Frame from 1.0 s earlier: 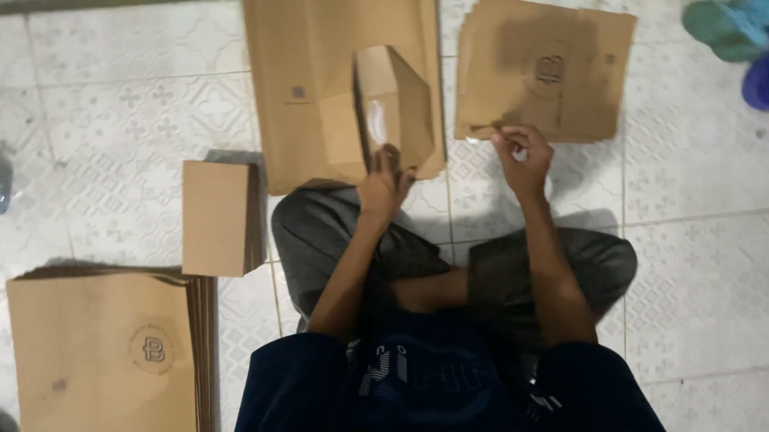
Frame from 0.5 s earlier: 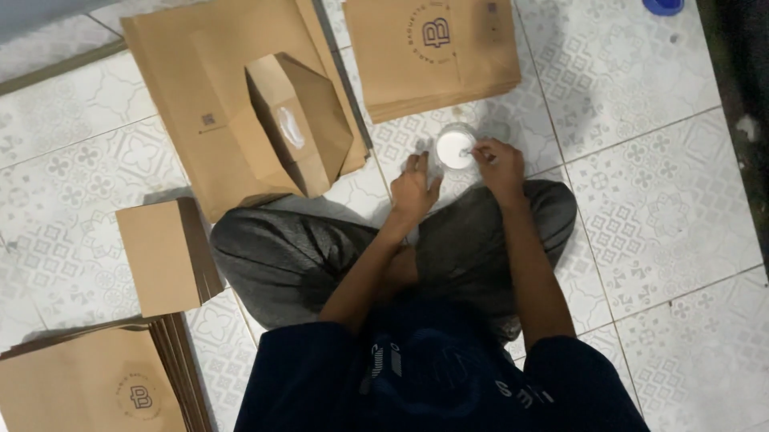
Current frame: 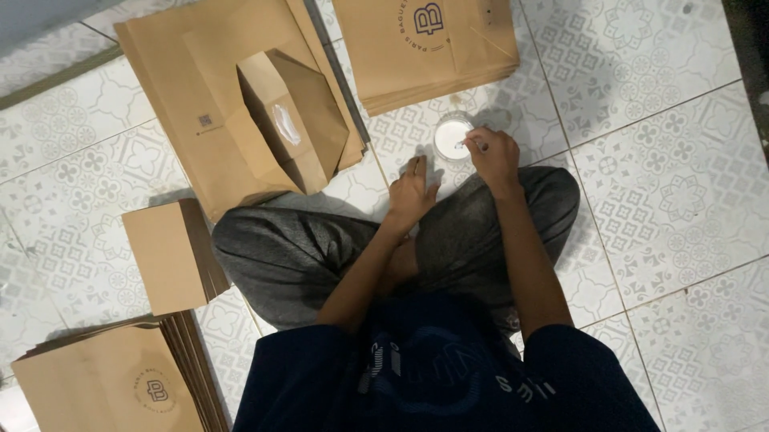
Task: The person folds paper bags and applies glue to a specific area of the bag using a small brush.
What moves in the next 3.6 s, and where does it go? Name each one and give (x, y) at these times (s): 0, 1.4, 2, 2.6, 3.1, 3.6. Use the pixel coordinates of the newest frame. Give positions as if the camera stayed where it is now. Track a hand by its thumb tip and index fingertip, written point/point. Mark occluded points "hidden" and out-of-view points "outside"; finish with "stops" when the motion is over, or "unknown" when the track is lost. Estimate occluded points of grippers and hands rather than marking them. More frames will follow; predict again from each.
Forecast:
small glue brush: (472, 143) (445, 121) (297, 114) (294, 109) (282, 103) (286, 76)
left hand: (438, 187)/(424, 156) (349, 166)/(330, 151) (348, 160)/(323, 154) (349, 160)/(323, 154) (350, 161)/(324, 153) (335, 160)/(315, 147)
right hand: (467, 141)/(468, 135) (438, 120)/(451, 107) (291, 111)/(290, 109) (284, 107)/(283, 107) (272, 101)/(272, 102) (286, 69)/(293, 63)

